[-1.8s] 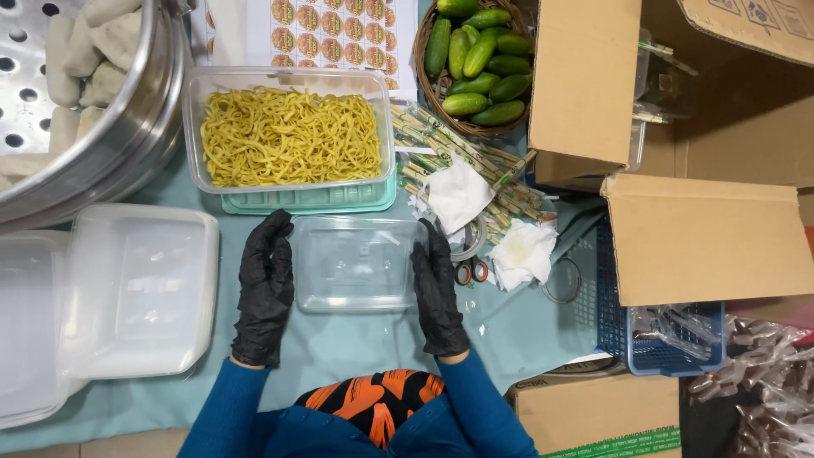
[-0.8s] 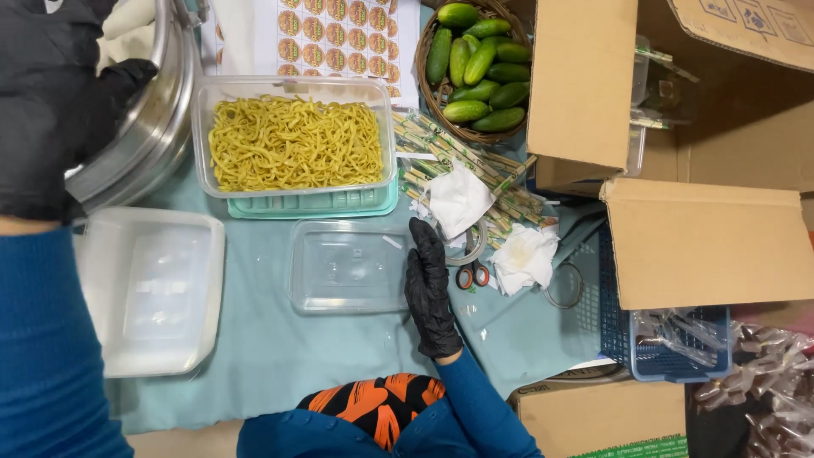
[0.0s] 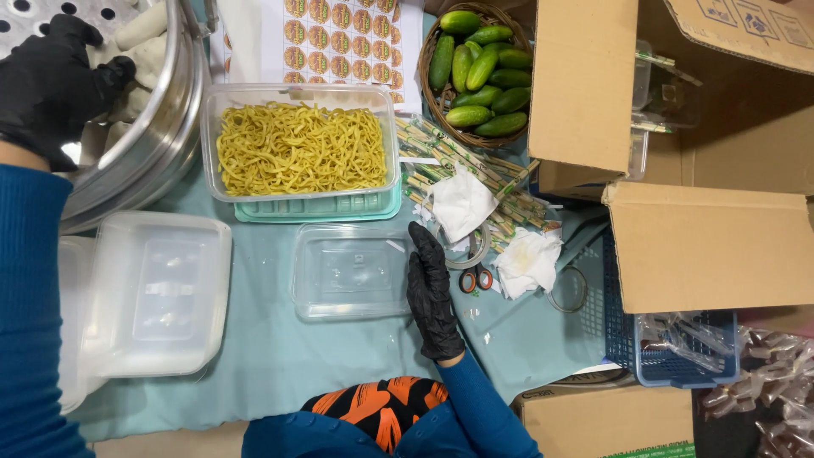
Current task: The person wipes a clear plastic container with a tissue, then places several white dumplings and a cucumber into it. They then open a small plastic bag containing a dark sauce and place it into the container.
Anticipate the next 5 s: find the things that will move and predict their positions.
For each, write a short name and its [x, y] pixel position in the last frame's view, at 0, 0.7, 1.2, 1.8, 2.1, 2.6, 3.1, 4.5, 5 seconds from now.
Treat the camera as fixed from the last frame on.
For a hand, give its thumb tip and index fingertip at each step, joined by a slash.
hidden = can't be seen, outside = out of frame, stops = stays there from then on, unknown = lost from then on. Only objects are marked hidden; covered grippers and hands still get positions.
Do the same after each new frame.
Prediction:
clear plastic container: [355, 272] [355, 272] [355, 272] [355, 272] [321, 266] [327, 264] [327, 268] [355, 263] [352, 270]
slim long white dumpling: hidden hidden hidden [276, 192] [366, 277] [351, 261] stops
thick long white dumpling: hidden hidden hidden hidden hidden [314, 264] [88, 59] hidden hidden
left hand: [126, 60]/[87, 38] [130, 71]/[120, 20] [124, 48]/[106, 24] [283, 217]/[268, 156] [380, 294]/[381, 253] [351, 264]/[333, 234] [90, 61]/[64, 27] unknown
right hand: [417, 258]/[415, 230] [417, 258]/[413, 230] [418, 258]/[413, 230] [411, 255]/[416, 228] [377, 267]/[397, 236] [354, 295]/[362, 260] [334, 301]/[329, 283] [361, 271]/[367, 243] [365, 271]/[358, 250]

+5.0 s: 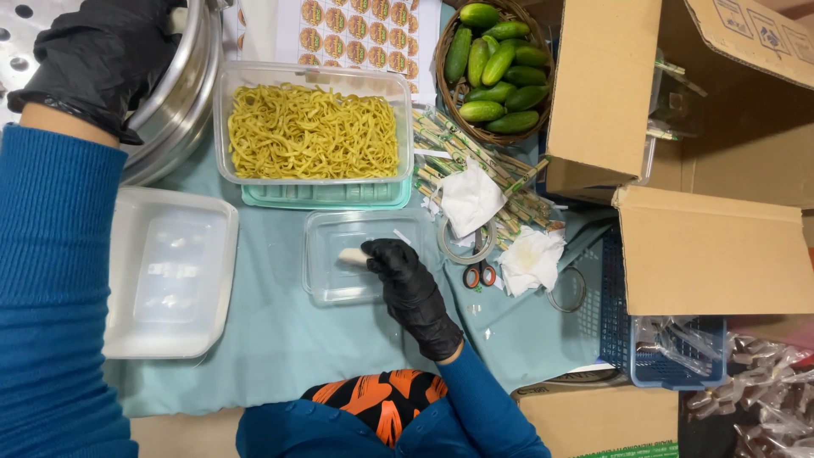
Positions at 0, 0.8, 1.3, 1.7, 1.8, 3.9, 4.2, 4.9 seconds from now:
slim long white dumpling: [361, 258] [354, 288] stops
rounded white dumpling: hidden hidden [382, 247] [373, 262] [368, 260] [341, 267] stops
triangular white dumpling: hidden hidden hidden hidden hidden hidden [51, 11] outside
right hand: [374, 264]/[367, 242] [374, 272]/[379, 241] [401, 270]/[404, 229] [375, 269]/[381, 238] [370, 265]/[378, 235] [377, 281]/[370, 259] [386, 280]/[376, 258] [379, 286]/[372, 265]

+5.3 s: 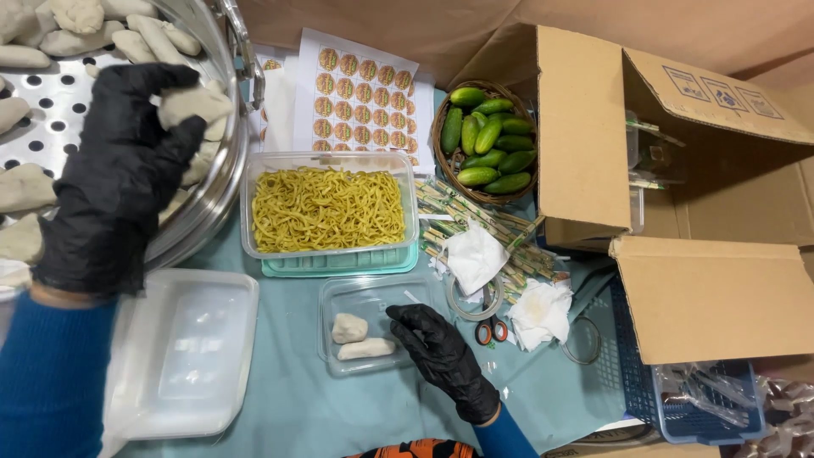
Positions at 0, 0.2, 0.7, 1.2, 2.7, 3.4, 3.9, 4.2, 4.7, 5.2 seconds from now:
triangular white dumpling: [193, 107] [394, 334] [410, 306] [383, 303] [362, 294] stops
left hand: [209, 135]/[198, 95] [383, 334]/[405, 296] [342, 319]/[321, 285] [337, 305]/[328, 276] [351, 303]/[341, 268] [337, 293]/[335, 269] stops
right hand: [403, 332]/[391, 314] [415, 330]/[405, 294] [409, 313]/[407, 289] [384, 311]/[394, 279] [438, 284]/[440, 265] [442, 190]/[447, 172] [412, 99]/[427, 83] [407, 87]/[419, 76] [391, 88]/[409, 76] [428, 90]/[430, 74]

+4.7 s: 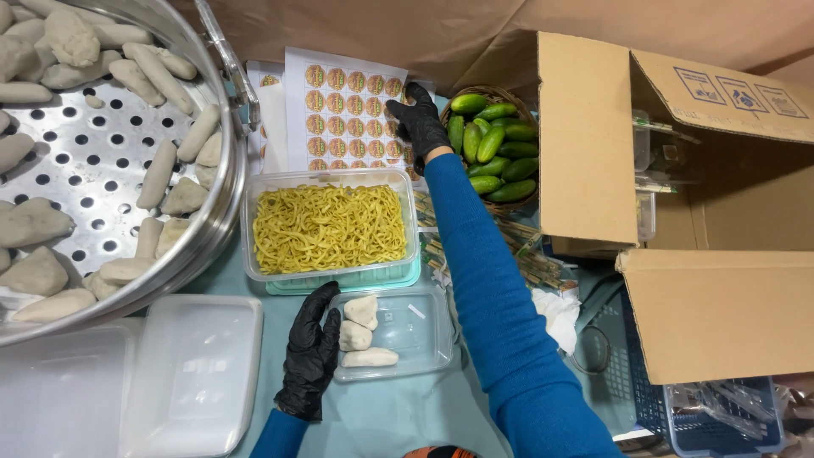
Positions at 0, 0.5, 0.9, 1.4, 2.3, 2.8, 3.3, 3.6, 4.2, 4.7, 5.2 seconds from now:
small green cucumber: [468, 103] [468, 103] [468, 103] [470, 109] [386, 322] [387, 326] stops
right hand: [388, 101]/[407, 85] [427, 99]/[429, 83] [494, 113]/[482, 89] [469, 119]/[468, 94] [383, 321]/[398, 313] [380, 328]/[392, 298] [381, 250]/[383, 231] [347, 235]/[340, 199] [559, 281]/[575, 271] [633, 334]/[654, 331] [662, 352]/[700, 353]

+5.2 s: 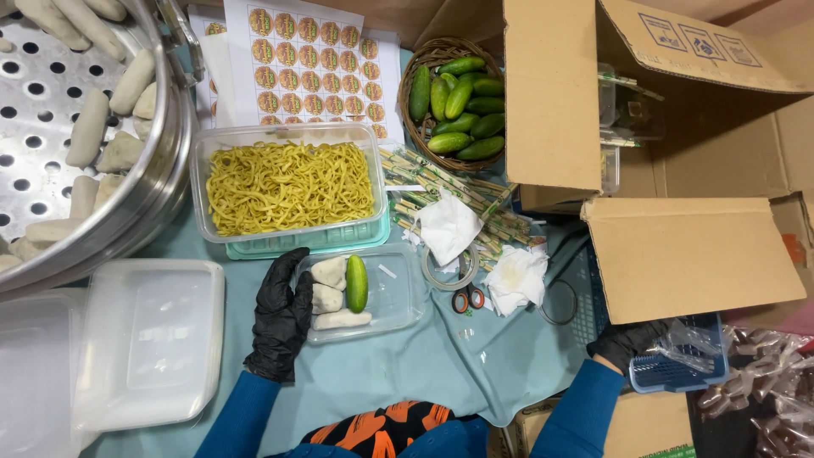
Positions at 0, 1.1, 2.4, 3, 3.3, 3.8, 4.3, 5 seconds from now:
small bag of dark sauce: [674, 343] [374, 289] [428, 311] [399, 290] [427, 293] [463, 281] [505, 261] [527, 255]
left hand: [307, 274]/[304, 250] [370, 321]/[364, 287] [376, 302]/[370, 265] [390, 309]/[391, 310] [417, 306]/[421, 305] [457, 285]/[457, 274] [503, 262]/[500, 241] [526, 271]/[528, 245]
right hand: [622, 298]/[657, 296] [390, 330]/[381, 321] [435, 312]/[466, 283] [446, 283]/[465, 259] [427, 310]/[423, 288] [455, 306]/[486, 285] [503, 271]/[517, 250] [519, 267]/[528, 259]

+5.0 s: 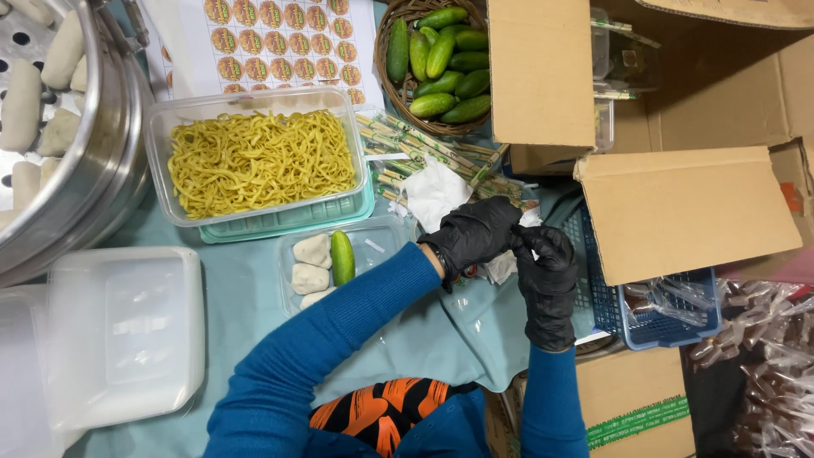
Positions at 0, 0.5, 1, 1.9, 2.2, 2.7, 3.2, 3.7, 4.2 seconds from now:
small bag of dark sauce: [521, 226] [531, 222] [533, 224] [534, 223] [535, 221] [532, 224] [526, 228] [498, 259] [490, 264]
left hand: [520, 242]/[522, 216] [523, 242]/[526, 211] [536, 231]/[523, 212] [535, 232]/[535, 219] [537, 229]/[521, 236] [535, 236]/[536, 218] [535, 242]/[530, 211] [497, 262]/[484, 244] [490, 272]/[480, 243]
right hand: [513, 239]/[522, 231] [525, 236]/[532, 230] [529, 239]/[529, 232] [523, 240]/[525, 230] [526, 242]/[530, 243] [523, 243]/[524, 237] [516, 240]/[533, 234] [490, 263]/[522, 249] [488, 260]/[502, 253]

